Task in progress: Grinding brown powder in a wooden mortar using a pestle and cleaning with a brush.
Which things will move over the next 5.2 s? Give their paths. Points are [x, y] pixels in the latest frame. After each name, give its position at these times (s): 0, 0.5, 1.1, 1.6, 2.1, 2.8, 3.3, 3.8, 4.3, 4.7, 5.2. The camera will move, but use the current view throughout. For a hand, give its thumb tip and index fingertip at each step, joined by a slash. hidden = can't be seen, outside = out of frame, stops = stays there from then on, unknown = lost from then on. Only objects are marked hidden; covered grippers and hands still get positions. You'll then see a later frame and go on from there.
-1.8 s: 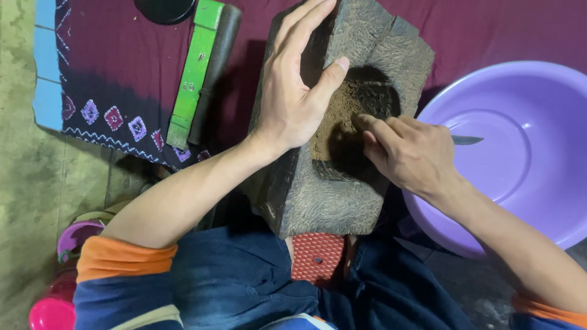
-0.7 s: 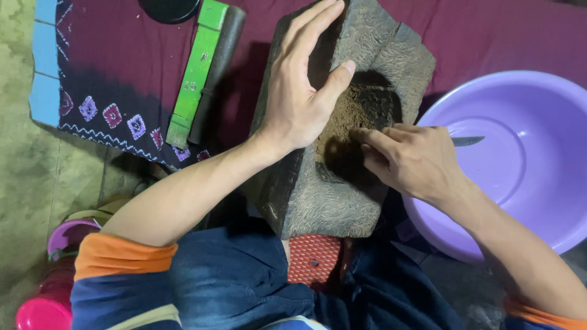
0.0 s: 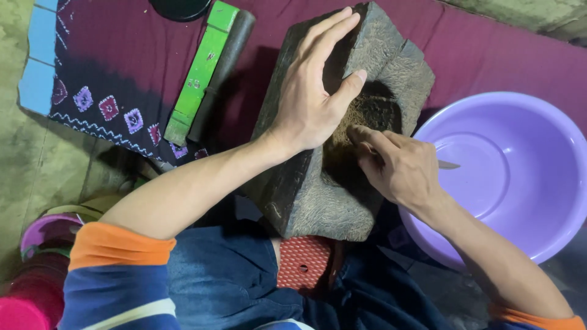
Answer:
metal spoon: [442, 164] [423, 162] [428, 158] [432, 154] [426, 156] [422, 151] [411, 153] [415, 153] [380, 133] hidden hidden
right hand: [364, 150]/[358, 130] [349, 157]/[342, 136] [345, 164]/[336, 149] [351, 164]/[347, 151] [347, 168]/[345, 155] [343, 165]/[340, 152] [333, 162]/[338, 149] [338, 158]/[342, 138] [380, 151]/[389, 134] [361, 149]/[356, 144] [383, 131]/[378, 134]

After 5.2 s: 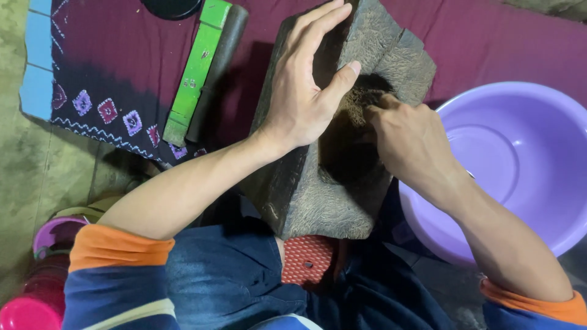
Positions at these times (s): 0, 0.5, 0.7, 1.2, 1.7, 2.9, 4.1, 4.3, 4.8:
metal spoon: hidden hidden hidden hidden [363, 102] [362, 112] [370, 132] [372, 136] [378, 141]
left hand: [355, 62]/[348, 9] [355, 62]/[348, 8] [356, 62]/[349, 9] [357, 62]/[350, 9] [358, 63]/[353, 9] [372, 54]/[398, 44] [379, 49]/[393, 47] [384, 52]/[396, 36] [201, 19]/[199, 17]
right hand: [384, 125]/[380, 128] [391, 102]/[394, 100] [373, 107]/[377, 113] [378, 112]/[384, 117] [373, 110]/[374, 106] [372, 126]/[368, 125] [371, 112]/[374, 118] [384, 145]/[388, 143] [378, 152]/[401, 147]

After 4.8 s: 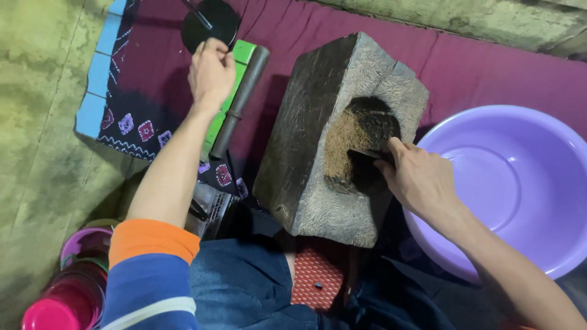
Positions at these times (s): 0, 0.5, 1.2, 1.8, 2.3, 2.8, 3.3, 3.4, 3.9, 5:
metal spoon: [378, 155] [375, 163] [370, 162] [380, 173] [397, 173] [422, 173] stops
long green wooden block: [229, 93] [221, 98] [231, 94] [200, 45] [406, 75] [538, 71] [538, 57] [549, 44] [517, 41] [481, 68]
left hand: [231, 56]/[230, 55] [233, 100]/[211, 95] [238, 100]/[215, 88] [205, 61]/[204, 48] [414, 70]/[378, 71] [357, 51]/[350, 25] [358, 57]/[348, 34] [358, 58]/[348, 35] [359, 59]/[350, 35] [438, 87]/[411, 92]
right hand: [378, 164]/[398, 160] [375, 171]/[389, 171] [370, 174]/[377, 169] [384, 183]/[388, 199] [363, 203]/[370, 125] [507, 118]/[541, 61] [500, 90]/[498, 20] [498, 79]/[507, 11] [483, 73]/[496, 21] [422, 126]/[477, 59]

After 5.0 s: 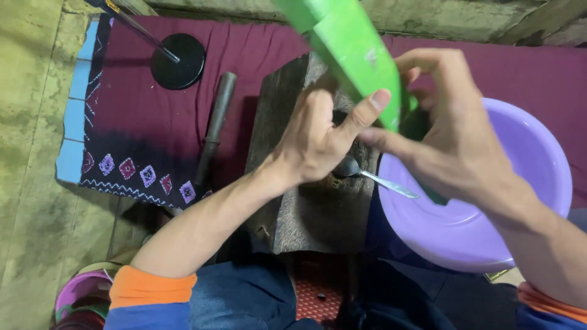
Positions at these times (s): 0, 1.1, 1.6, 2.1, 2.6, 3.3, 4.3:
metal spoon: [373, 178] [373, 178] [373, 178] [373, 178] [373, 178] [355, 173] [329, 133]
long green wooden block: [381, 87] [437, 154] [427, 147] [426, 162] [343, 116] [230, 147] [228, 147]
left hand: [364, 102]/[351, 105] [306, 82]/[301, 54] [307, 86]/[303, 53] [307, 87]/[303, 54] [357, 118]/[362, 120] [243, 149]/[225, 126] [310, 108]/[293, 72]
right hand: [367, 135]/[400, 69] [428, 189]/[423, 137] [410, 183]/[418, 144] [418, 195]/[425, 159] [363, 185]/[369, 114] [360, 184]/[369, 177] [347, 141]/[334, 128]

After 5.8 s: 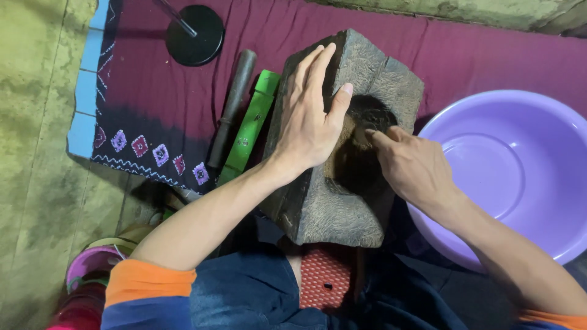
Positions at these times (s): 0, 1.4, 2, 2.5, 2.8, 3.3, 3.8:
metal spoon: [365, 136] [369, 131] [366, 130] [361, 130] [371, 135] [369, 128] [377, 131]
left hand: [346, 88]/[332, 48] [348, 88]/[333, 49] [348, 88]/[333, 51] [346, 89]/[333, 53] [349, 90]/[333, 52] [362, 96]/[342, 38] [359, 103]/[344, 39]
right hand: [381, 146]/[372, 132] [384, 142]/[374, 125] [378, 143]/[366, 127] [377, 147]/[360, 129] [393, 154]/[374, 133] [390, 146]/[372, 126] [376, 140]/[361, 128]

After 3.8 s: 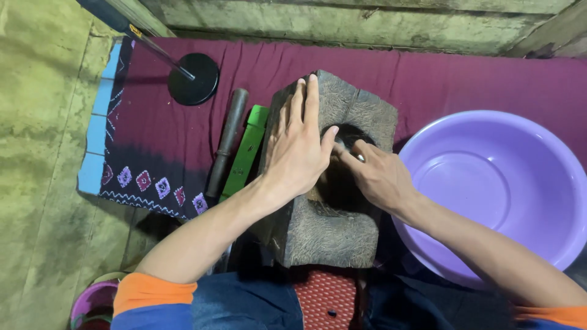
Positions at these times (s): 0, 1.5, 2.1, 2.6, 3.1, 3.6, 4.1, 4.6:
metal spoon: [353, 154] [331, 148] [331, 153] [336, 144] [335, 146] [338, 143] [340, 157] [340, 157]
right hand: [356, 162]/[341, 152] [340, 159]/[329, 148] [341, 177]/[331, 169] [338, 153]/[332, 146] [345, 160]/[339, 152] [350, 159]/[343, 153] [349, 164]/[351, 165] [355, 191]/[344, 189]

